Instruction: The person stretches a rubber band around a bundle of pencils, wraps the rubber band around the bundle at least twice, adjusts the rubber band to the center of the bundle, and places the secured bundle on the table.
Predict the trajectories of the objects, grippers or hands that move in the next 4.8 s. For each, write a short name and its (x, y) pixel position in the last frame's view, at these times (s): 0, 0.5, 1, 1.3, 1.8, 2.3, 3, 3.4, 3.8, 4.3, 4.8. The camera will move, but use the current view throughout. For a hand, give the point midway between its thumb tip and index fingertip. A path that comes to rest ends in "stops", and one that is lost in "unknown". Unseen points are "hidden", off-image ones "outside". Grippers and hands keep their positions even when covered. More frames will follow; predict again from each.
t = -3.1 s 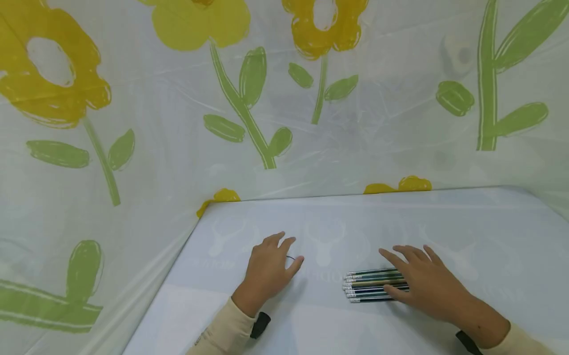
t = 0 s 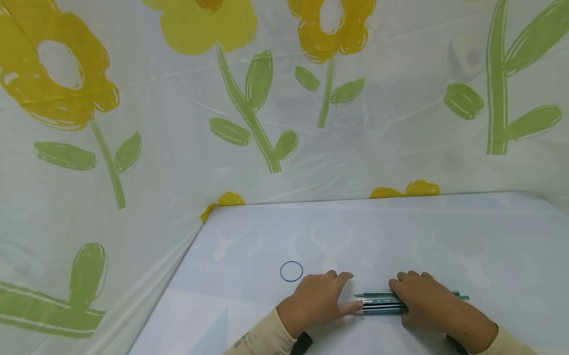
bundle of green pencils: (409, 303) (409, 303) (413, 296) (414, 289) (398, 274) (389, 267) (387, 268) (388, 266) (388, 267) stops
left hand: (357, 294) (357, 292) (357, 278) (355, 261) (333, 232) (315, 225) (317, 225) (320, 228) (319, 227) (319, 228) (326, 231)
right hand: (398, 309) (397, 310) (396, 302) (397, 293) (384, 284) (375, 277) stops

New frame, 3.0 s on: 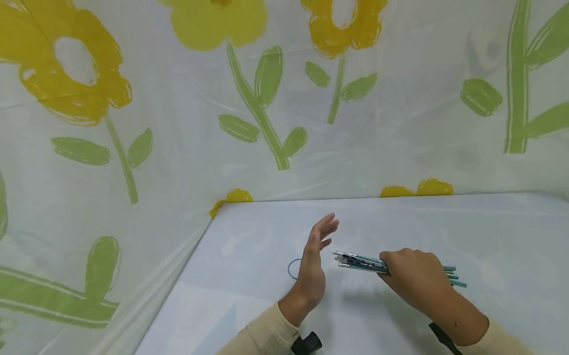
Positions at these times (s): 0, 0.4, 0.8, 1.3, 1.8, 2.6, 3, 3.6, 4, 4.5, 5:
left hand: (326, 224) (329, 226) (328, 226) (328, 226) (335, 229) (344, 235) (349, 236) (331, 232) (325, 231) (312, 247) (295, 260)

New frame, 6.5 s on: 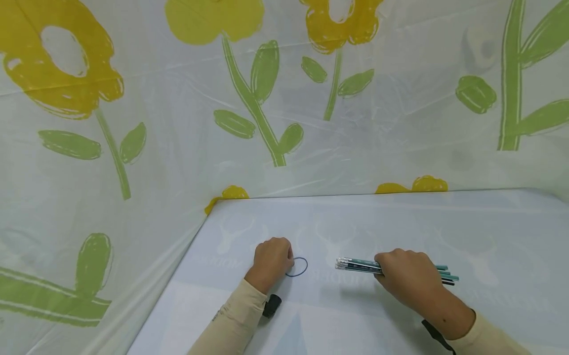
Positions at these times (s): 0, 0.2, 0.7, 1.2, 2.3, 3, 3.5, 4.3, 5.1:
bundle of green pencils: (395, 269) (395, 269) (394, 271) (392, 272) (393, 262) (399, 256) (399, 256) (402, 253) (394, 256)
blue rubber band: (296, 267) (297, 265) (303, 262) (319, 257) (345, 253) (352, 252) (356, 254) (356, 250) (351, 248)
left hand: (287, 263) (288, 260) (297, 255) (311, 253) (339, 263) (348, 272) (356, 278) (356, 270) (345, 260)
right hand: (377, 277) (377, 277) (377, 278) (375, 279) (376, 268) (382, 262) (384, 261) (384, 258) (377, 261)

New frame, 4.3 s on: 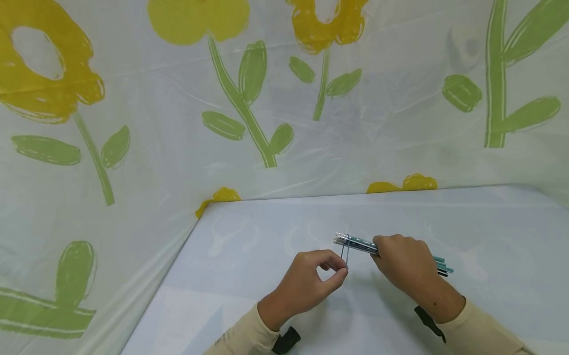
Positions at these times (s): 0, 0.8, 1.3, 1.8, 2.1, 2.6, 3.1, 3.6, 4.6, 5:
bundle of green pencils: (392, 252) (384, 255) (381, 258) (380, 262) (378, 265) (378, 266) (381, 268) (384, 262) stops
blue rubber band: (345, 251) (340, 250) (333, 261) (329, 269) (331, 273) (329, 276) (332, 275) (332, 267) (334, 259) (334, 258)
left hand: (346, 271) (336, 261) (331, 258) (329, 264) (329, 267) (328, 271) (332, 270) (329, 258) (333, 258) (334, 260)
right hand: (375, 257) (368, 262) (363, 266) (360, 269) (360, 272) (362, 272) (366, 276) (368, 267) stops

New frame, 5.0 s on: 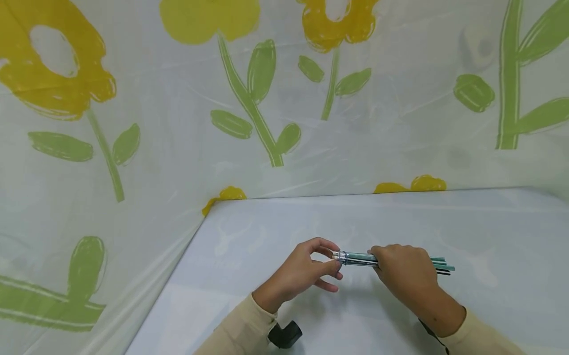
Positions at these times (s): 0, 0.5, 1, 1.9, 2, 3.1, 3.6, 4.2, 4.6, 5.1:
blue rubber band: (341, 258) (342, 258) (343, 259) (343, 264) (343, 264) (348, 262) (347, 266) (348, 268) (351, 262) (352, 262)
left hand: (341, 260) (342, 261) (345, 262) (353, 268) (354, 268) (348, 266) (354, 270) (361, 272) (353, 265) (353, 266)

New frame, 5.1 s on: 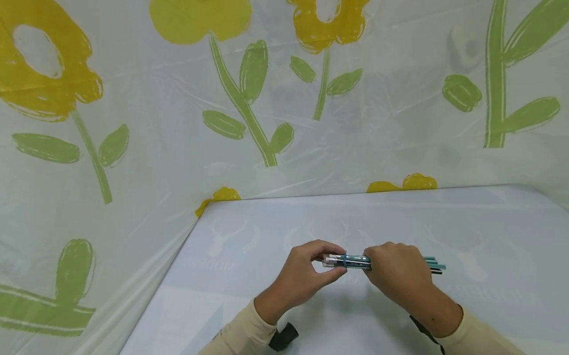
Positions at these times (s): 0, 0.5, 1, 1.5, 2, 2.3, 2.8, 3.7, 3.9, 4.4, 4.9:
bundle of green pencils: (383, 263) (381, 266) (377, 270) (380, 265) (378, 269) (378, 270) (376, 271) (374, 270) (373, 269) (366, 262) (367, 263)
blue rubber band: (344, 260) (346, 265) (347, 270) (350, 263) (350, 268) (352, 270) (353, 271) (351, 270) (350, 269) (344, 262) (344, 264)
left hand: (345, 264) (350, 267) (356, 274) (346, 266) (351, 271) (355, 274) (355, 274) (347, 266) (346, 266) (339, 259) (341, 265)
right hand: (370, 271) (367, 273) (363, 275) (367, 273) (364, 276) (363, 277) (361, 277) (360, 277) (360, 278) (371, 273) (373, 273)

